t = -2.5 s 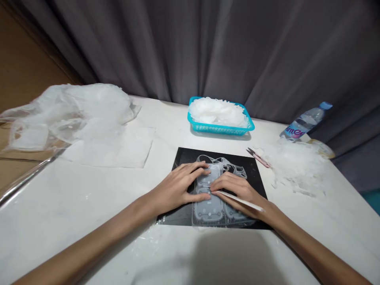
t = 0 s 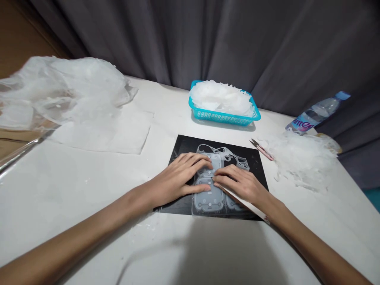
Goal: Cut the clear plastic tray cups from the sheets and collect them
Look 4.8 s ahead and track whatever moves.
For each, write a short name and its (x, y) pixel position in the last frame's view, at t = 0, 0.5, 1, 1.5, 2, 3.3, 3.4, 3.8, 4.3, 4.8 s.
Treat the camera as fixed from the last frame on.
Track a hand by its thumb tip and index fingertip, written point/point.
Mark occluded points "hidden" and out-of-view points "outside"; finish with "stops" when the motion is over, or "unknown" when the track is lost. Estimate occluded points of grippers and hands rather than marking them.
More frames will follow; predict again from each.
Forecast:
white craft knife: (242, 202) (243, 194) (262, 191) (254, 206) (259, 209) (264, 208) (262, 207) (249, 196) (247, 210) (256, 191)
partly cut clear plastic sheet: (221, 182) (222, 183) (222, 186) (223, 189) (223, 189) (225, 193) (224, 193) (221, 191) (221, 191) (221, 182)
clear plastic tray cup: (208, 165) (210, 164) (212, 168) (216, 173) (212, 176) (214, 186) (214, 186) (207, 173) (200, 172) (195, 155)
clear plastic tray cup: (236, 201) (236, 201) (236, 201) (236, 201) (236, 201) (236, 201) (236, 201) (236, 201) (236, 201) (233, 186)
clear plastic tray cup: (209, 197) (209, 197) (209, 197) (209, 197) (209, 197) (209, 197) (209, 197) (209, 197) (209, 197) (211, 175)
left hand: (211, 189)/(213, 170) (211, 188)/(216, 164) (211, 174)/(219, 169) (207, 175)/(221, 172) (210, 178)/(221, 173) (222, 175)/(215, 190) (222, 175)/(214, 190) (210, 163)/(202, 170) (205, 156)/(199, 160) (205, 153)/(190, 146)
right hand: (219, 183)/(213, 181) (226, 168)/(218, 163) (228, 175)/(222, 168) (228, 178)/(225, 170) (229, 178)/(223, 173) (232, 177)/(227, 181) (232, 177)/(226, 181) (225, 176)/(220, 175) (228, 177)/(223, 179) (238, 164)/(236, 163)

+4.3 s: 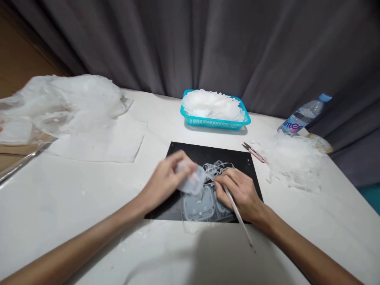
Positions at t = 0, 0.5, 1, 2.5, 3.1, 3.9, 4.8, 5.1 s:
white craft knife: (237, 214) (245, 194) (236, 206) (307, 161) (267, 189) (246, 196) (244, 206) (241, 205)
partly cut clear plastic sheet: (211, 196) (212, 187) (215, 184) (215, 180) (205, 169) (199, 167) stops
clear plastic tray cup: (191, 178) (186, 162) (189, 184) hidden hidden hidden hidden hidden
clear plastic tray cup: (225, 206) (222, 190) (219, 200) (222, 188) (211, 174) stops
clear plastic tray cup: (199, 205) (199, 181) hidden (197, 175) (187, 172) (184, 171) stops
left hand: (196, 162)/(191, 167) (194, 160)/(181, 153) (203, 178)/(196, 179) (200, 190)/(208, 174) (196, 180)/(194, 170) (205, 199)/(216, 190) (205, 199)/(213, 193) (205, 198)/(213, 193)
right hand: (218, 182)/(213, 184) (228, 168)/(226, 167) (210, 183)/(206, 183) (287, 138)/(285, 140) (237, 174)/(231, 160) (223, 192)/(217, 191) (224, 192)/(218, 190) (220, 191)/(214, 183)

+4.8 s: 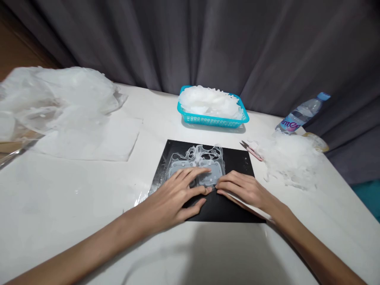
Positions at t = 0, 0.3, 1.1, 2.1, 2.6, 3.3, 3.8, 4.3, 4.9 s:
white craft knife: (242, 206) (239, 205) (256, 202) (228, 203) (231, 203) (219, 204) (231, 205) (236, 192) (237, 228)
partly cut clear plastic sheet: (197, 165) (197, 165) (202, 166) (199, 162) (203, 168) (203, 167) (204, 169) (207, 173) (206, 174)
clear plastic tray cup: (210, 173) (210, 173) (204, 179) (195, 187) (195, 191) (193, 197) (195, 198) (188, 183) (203, 192)
left hand: (203, 199)/(211, 193) (202, 198)/(211, 193) (205, 181)/(209, 172) (207, 181)/(195, 174) (208, 183)/(204, 184) (206, 185)/(198, 191) (210, 188)/(207, 196) (193, 164)/(191, 170) (207, 188)/(208, 191)
right hand: (221, 192)/(216, 190) (218, 191)/(211, 183) (221, 193)/(207, 179) (211, 184)/(208, 169) (210, 186)/(211, 188) (215, 181)/(213, 187) (211, 186)/(205, 183) (230, 172)/(225, 173) (218, 193)/(214, 191)

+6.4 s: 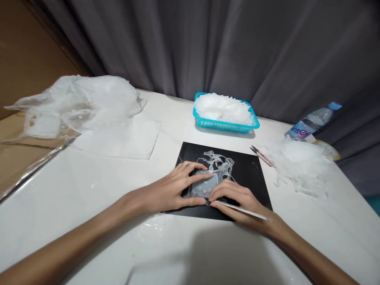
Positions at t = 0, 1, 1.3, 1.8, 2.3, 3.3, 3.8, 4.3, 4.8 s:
white craft knife: (240, 210) (243, 226) (231, 222) (237, 221) (289, 164) (238, 211) (241, 207) (235, 201) (295, 150)
partly cut clear plastic sheet: (215, 174) (216, 174) (216, 174) (214, 168) (228, 174) (224, 165) (224, 165) (223, 167) (256, 160)
clear plastic tray cup: (205, 186) (208, 184) (208, 184) (209, 175) (254, 152) (207, 181) (208, 184) (208, 196) (214, 202)
left hand: (204, 202)/(217, 175) (205, 198)/(217, 174) (206, 197)/(217, 174) (214, 187)/(212, 202) (206, 191)/(201, 210) (219, 182)/(203, 175) (222, 185)/(209, 180) (224, 201)/(210, 190) (227, 203)/(216, 198)
right hand: (214, 206)/(210, 205) (217, 204)/(210, 203) (212, 206)/(205, 197) (220, 193)/(212, 182) (268, 146)/(261, 146) (224, 189)/(220, 179) (221, 190)/(217, 186) (235, 178)/(234, 183) (278, 149)/(282, 148)

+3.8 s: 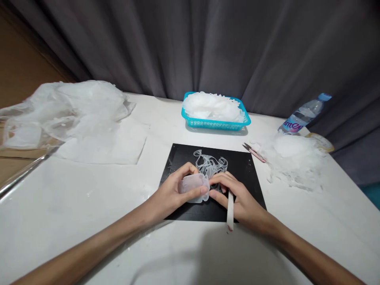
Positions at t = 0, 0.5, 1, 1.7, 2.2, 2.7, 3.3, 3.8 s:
white craft knife: (230, 209) (225, 203) (284, 146) (322, 133) (323, 140) (324, 146) (290, 152) (231, 210)
partly cut clear plastic sheet: (211, 167) (211, 169) (245, 159) (297, 154) hidden hidden hidden hidden
clear plastic tray cup: (195, 188) (196, 200) (201, 206) (194, 200) (191, 200) (195, 160) (214, 97) hidden
full clear plastic tray sheet: (102, 144) (102, 144) (102, 144) (102, 144) (102, 144) (102, 144) (102, 144) (86, 141)
left hand: (210, 187)/(197, 183) (212, 204)/(199, 193) (214, 206)/(204, 201) (207, 197)/(197, 196) (203, 195)/(195, 196) (199, 149)/(193, 152) (225, 91)/(225, 87) (127, 133)/(119, 134)
right hand: (210, 193)/(206, 189) (224, 179)/(223, 184) (267, 146)/(271, 145) (304, 126)/(307, 129) unknown

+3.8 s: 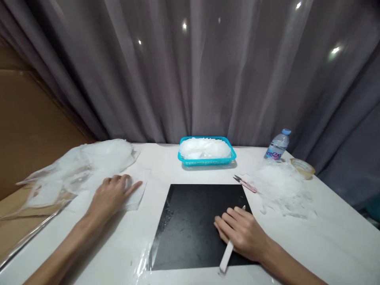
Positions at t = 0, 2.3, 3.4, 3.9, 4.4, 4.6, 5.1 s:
white craft knife: (229, 249) (275, 232) (249, 216) (247, 241) (245, 269) outside (287, 232)
full clear plastic tray sheet: (110, 192) (204, 211) (209, 196) (208, 229) (200, 229) stops
left hand: (138, 180)/(132, 182) (191, 180)/(188, 158) (196, 165)/(206, 169) (189, 184)/(186, 188) (204, 204)/(202, 182) (214, 203)/(210, 189) (217, 222)/(220, 194)
right hand: (220, 217)/(218, 218) (238, 207)/(240, 215) (242, 204)/(235, 191) outside/(190, 278) (238, 256)/(244, 255) outside (252, 208)/(236, 223)

